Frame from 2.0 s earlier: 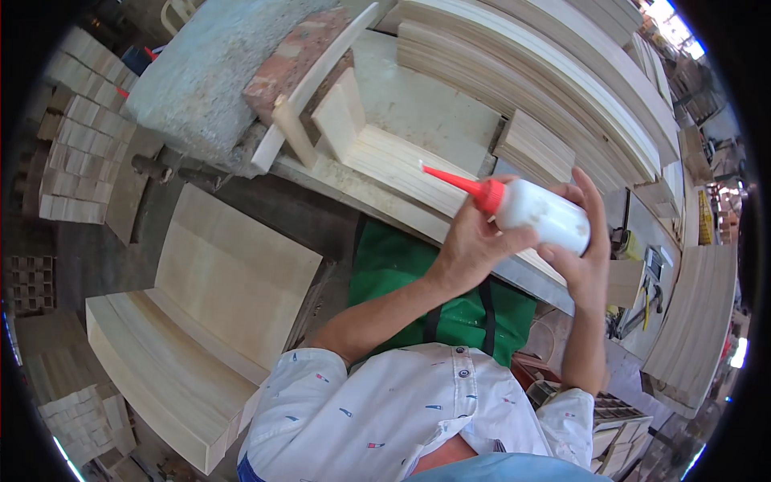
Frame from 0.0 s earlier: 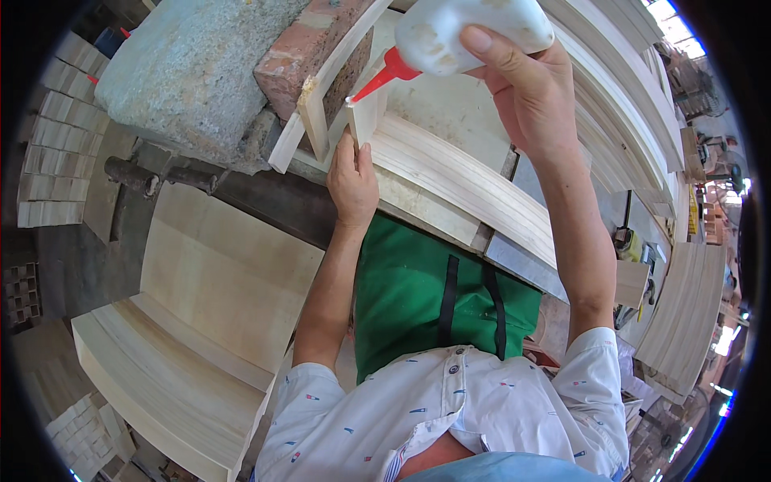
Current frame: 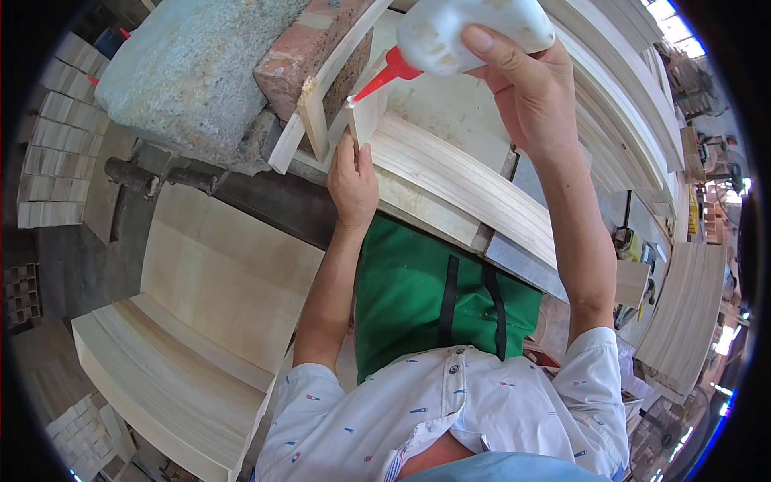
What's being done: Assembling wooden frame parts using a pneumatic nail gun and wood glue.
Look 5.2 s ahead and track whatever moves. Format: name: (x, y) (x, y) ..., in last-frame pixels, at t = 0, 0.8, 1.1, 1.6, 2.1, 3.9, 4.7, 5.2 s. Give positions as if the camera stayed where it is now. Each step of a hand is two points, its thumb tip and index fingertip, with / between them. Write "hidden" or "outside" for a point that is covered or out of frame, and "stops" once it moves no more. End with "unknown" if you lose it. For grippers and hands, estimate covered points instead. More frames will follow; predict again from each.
white glue bottle with red nozzle: (464, 34) (483, 5) (610, 76) (684, 333) (683, 310) (690, 279) (627, 196) (632, 199)
U-shaped wooden frame: (467, 184) (467, 184) (467, 184) (467, 184) (467, 184) (467, 184) (467, 184) (509, 210)
left hand: (367, 145)/(353, 125) (364, 148)/(351, 130) (366, 147)/(345, 128) (541, 259)/(555, 209) (600, 301)/(629, 244) (568, 298)/(589, 274) (473, 285)/(484, 272) (439, 170)/(444, 142)
right hand: (493, 40)/outside outside (635, 60)/(626, 42) (683, 338)/(688, 327) (689, 305)/(690, 298) (703, 264)/(705, 255) (630, 195)/(631, 185) (610, 315)/(612, 295)

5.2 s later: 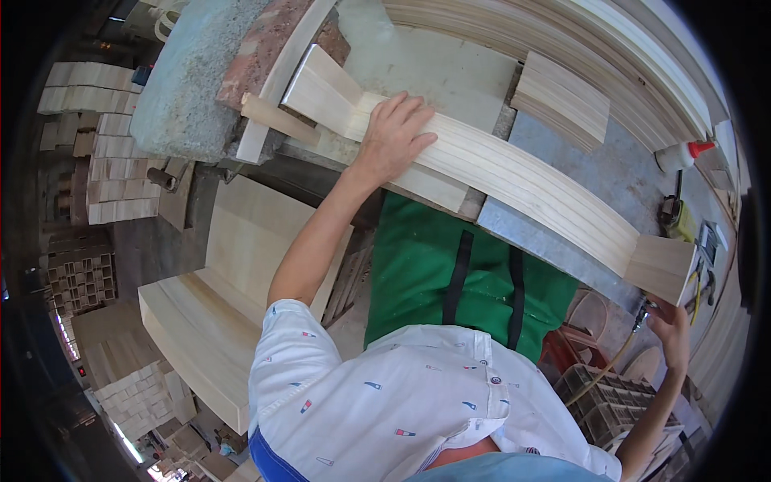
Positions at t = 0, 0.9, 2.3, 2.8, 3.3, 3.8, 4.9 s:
U-shaped wooden frame: (512, 175) (497, 159) (488, 151) (474, 145) (439, 134) (466, 123) (411, 123)
long pale wooden plank: (638, 42) (638, 42) (638, 42) (638, 42) (638, 42) (638, 42) (425, 69)
left hand: (432, 139)/(432, 111) (403, 109)/(393, 86) (345, 87)/(328, 66) (306, 84)/(314, 72) (284, 114)/(305, 89) (298, 113)/(308, 93) (287, 116)/(307, 91)
right hand: (654, 314)/(661, 288) (649, 260)/(652, 255) (637, 245)/(640, 242) (635, 271)/(640, 261) (618, 235)/(620, 200) (588, 25)/outside (545, 156)/(515, 71)

